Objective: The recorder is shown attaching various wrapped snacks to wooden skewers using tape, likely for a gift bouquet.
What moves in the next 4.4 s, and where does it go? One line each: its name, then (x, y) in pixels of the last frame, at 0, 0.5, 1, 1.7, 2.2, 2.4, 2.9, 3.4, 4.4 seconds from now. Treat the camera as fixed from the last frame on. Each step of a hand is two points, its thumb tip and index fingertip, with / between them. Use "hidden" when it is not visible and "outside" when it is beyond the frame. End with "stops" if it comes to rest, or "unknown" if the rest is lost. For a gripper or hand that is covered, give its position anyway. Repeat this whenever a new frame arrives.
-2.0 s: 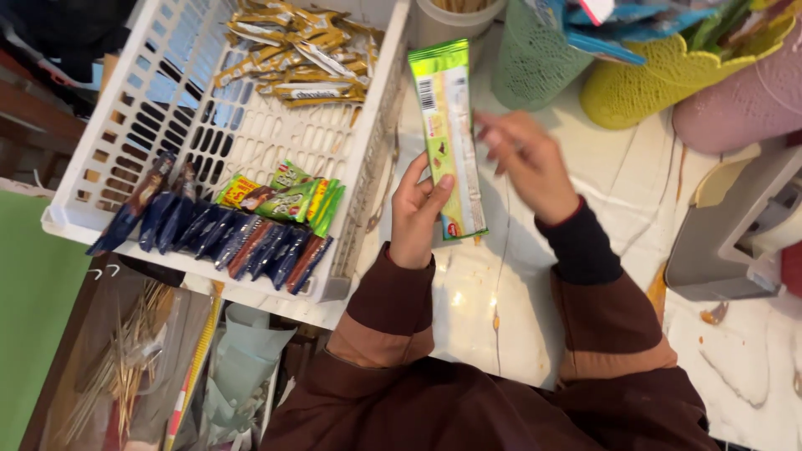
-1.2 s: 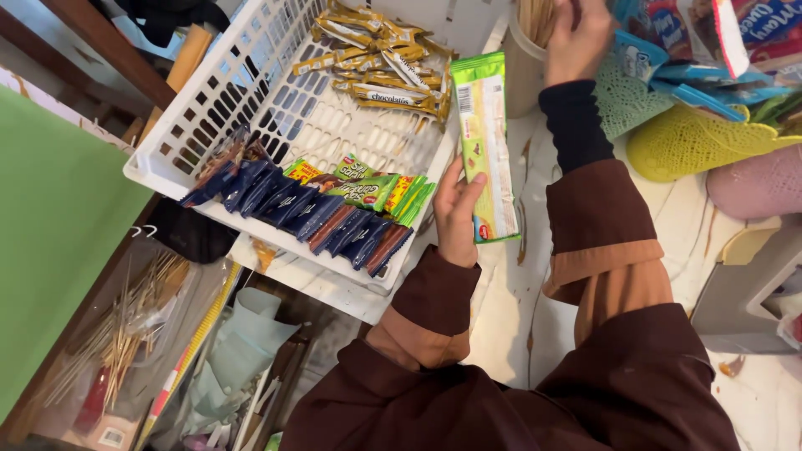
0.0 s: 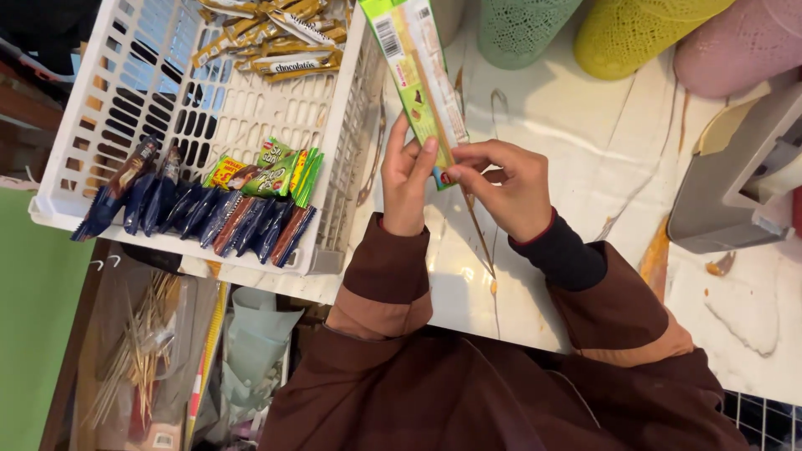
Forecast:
green Sari Gandum snack packet: (420, 85) (423, 97) (527, 137) (588, 173) (583, 168) (581, 167) (579, 160) (553, 148) (521, 132)
wooden skewer: (454, 169) (457, 181) (526, 228) (577, 251) (575, 240) (573, 236) (572, 236) (551, 225) (516, 208)
left hand: (432, 142)/(415, 103) (448, 151)/(418, 103) (534, 211)/(520, 150) (592, 237)/(578, 179) (589, 233)/(574, 177) (587, 231)/(572, 176) (584, 230)/(569, 174) (558, 217)/(541, 163) (518, 198)/(503, 147)
right hand: (454, 170)/(454, 152) (464, 182)/(468, 175) (713, 237)/(713, 233) (800, 233)/(780, 223) outside/(792, 249) (786, 252)/(777, 260) (766, 249)/(745, 260) (709, 257)/(656, 232) (579, 166)/(515, 169)

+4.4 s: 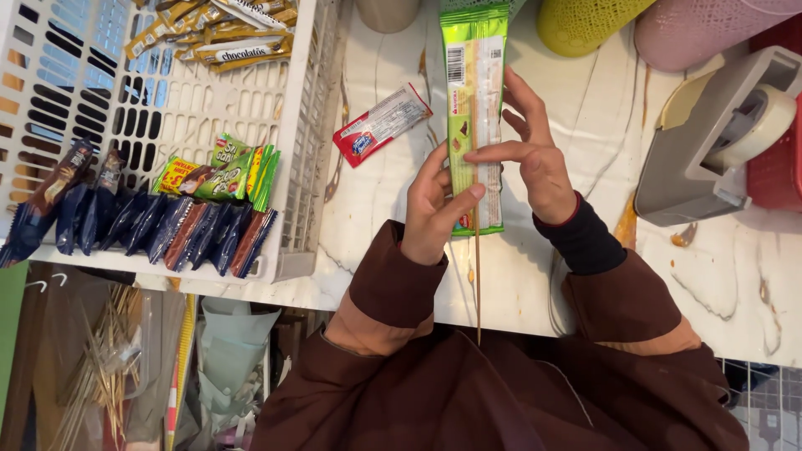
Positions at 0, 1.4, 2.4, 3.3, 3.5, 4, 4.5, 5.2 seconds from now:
green Sari Gandum snack packet: (475, 119) (476, 127) (496, 135) (475, 119) (452, 115) (500, 108) outside outside
wooden skewer: (476, 200) (476, 204) (492, 208) (492, 210) (474, 224) (476, 255) hidden hidden
left hand: (478, 190)/(461, 135) (475, 183)/(462, 147) (484, 189)/(480, 156) (478, 188)/(467, 145) (439, 190)/(454, 149) (482, 204)/(442, 132) (483, 191)/(486, 152) (476, 181)/(487, 168)
right hand: (535, 157)/(472, 160) (474, 168)/(521, 77) (497, 154)/(525, 95) (495, 152)/(535, 105) (477, 187)/(480, 152) (503, 174)/(492, 145) outside outside

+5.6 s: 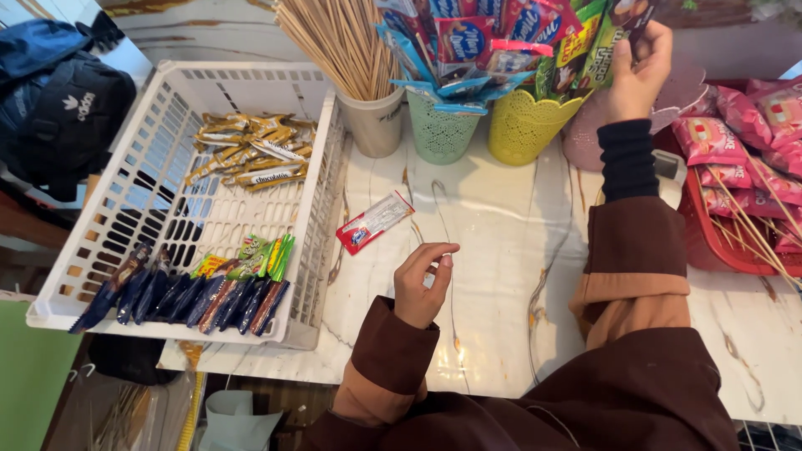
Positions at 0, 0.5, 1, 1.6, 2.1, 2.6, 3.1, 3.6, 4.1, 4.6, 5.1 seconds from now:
green Sari Gandum snack packet: (620, 31) (592, 63) hidden hidden hidden hidden hidden hidden hidden hidden hidden
red and silver snack packet: (375, 222) (375, 222) (375, 222) (365, 222) (361, 163) (345, 171) (347, 173) (358, 175) (389, 179) (402, 186) (475, 212)
wooden skewer: hidden hidden hidden hidden hidden hidden hidden (438, 142) (400, 228) (412, 239) (470, 262)
left hand: (447, 256)/(455, 247) (447, 254)/(453, 244) (453, 271)/(453, 265) (439, 262)/(440, 256) (390, 201)/(357, 171) (332, 185)/(367, 164) (330, 186)/(371, 168) (340, 188)/(379, 170) (402, 205)/(408, 180) (412, 209)/(410, 181) (479, 237)/(482, 209)
right hand: (619, 41)/(637, 22) (602, 65)/(631, 37) (412, 205)/(396, 186) (379, 231)/(361, 200) (379, 187)/(375, 171) (454, 59)/(453, 52) unknown

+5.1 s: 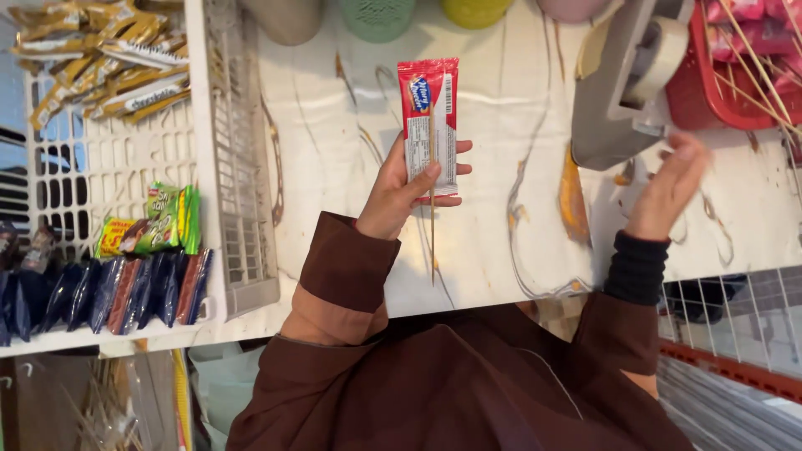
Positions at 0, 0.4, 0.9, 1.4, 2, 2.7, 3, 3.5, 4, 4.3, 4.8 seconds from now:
red and silver snack packet: (430, 128) (435, 135) (436, 134) (432, 135) (439, 139) (432, 132) (434, 137) (431, 135) (410, 125) (424, 131) (410, 134)
wooden skewer: (432, 194) (437, 199) (438, 197) (437, 196) (442, 201) (436, 202) (434, 205) (429, 200) (412, 195) stops
left hand: (438, 163)/(438, 121) (446, 166)/(441, 129) (446, 166)/(444, 129) (443, 166)/(439, 130) (449, 171)/(444, 132) (440, 170)/(438, 127) (438, 175)/(436, 129) (430, 164)/(433, 128) (410, 150)/(415, 120) (414, 156)/(425, 128) (404, 158)/(413, 131)
right hand: (685, 148)/(677, 140) (702, 123)/(650, 130) (674, 138)/(664, 142) (659, 149)/(650, 167) (649, 148)/(643, 146) (543, 165)/(472, 165) (500, 146)/(434, 148) (488, 156)/(427, 155) (435, 171)/(416, 127) (464, 90)/(485, 5) (413, 153)/(450, 56)

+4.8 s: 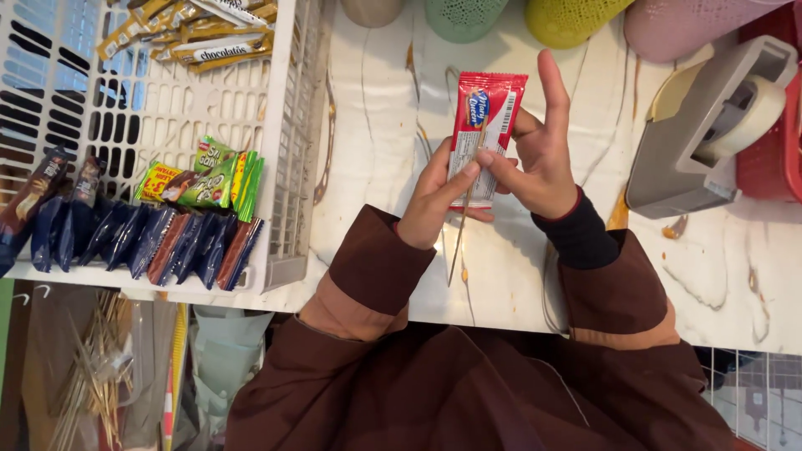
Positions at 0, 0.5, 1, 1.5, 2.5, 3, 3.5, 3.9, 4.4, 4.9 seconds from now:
red and silver snack packet: (482, 138) (477, 152) (487, 149) (478, 154) (666, 1) hidden hidden hidden hidden hidden
wooden skewer: (466, 200) (464, 213) (471, 213) (462, 220) hidden hidden hidden hidden hidden hidden
left hand: (472, 162)/(484, 135) (461, 162)/(478, 172) (470, 172)/(479, 168) (469, 168)/(478, 163) (459, 207)/(382, 155) (441, 174)/(383, 129) (443, 168)/(386, 125) (420, 177)/(383, 147) (356, 220)/(358, 207) (359, 212)/(362, 202)
right hand: (481, 158)/(550, 65) (474, 172)/(530, 103) (486, 176)/(544, 103) (477, 185)/(536, 98) (587, 64)/outside unknown

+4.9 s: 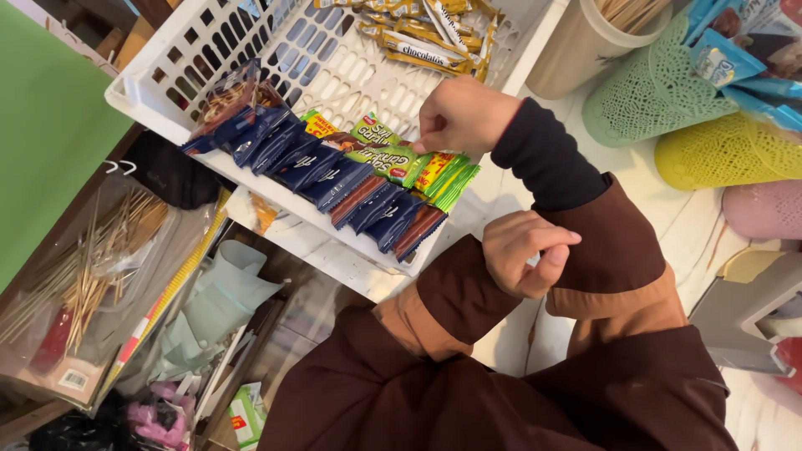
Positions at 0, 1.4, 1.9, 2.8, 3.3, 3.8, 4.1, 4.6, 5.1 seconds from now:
green Sari Gandum snack packet: (361, 150) (582, 171) (578, 133) (532, 133) (515, 173) (517, 192) (522, 195) (531, 183) (542, 164)
left hand: (559, 242)/(567, 235) (598, 211)/(590, 168) (590, 190)/(571, 143) (557, 176)/(539, 143) (544, 160)/(540, 140) (548, 160)/(553, 138) (556, 163)/(560, 140) (572, 176)/(558, 129) (576, 195)/(562, 141)
right hand: (416, 151)/(433, 142) (682, 169)/(635, 160) (591, 196)/(610, 179) (555, 218)/(551, 206) (550, 246)/(558, 238) (553, 265)/(549, 252) (562, 234)/(543, 232) (562, 247)/(550, 211) (578, 250)/(563, 203)

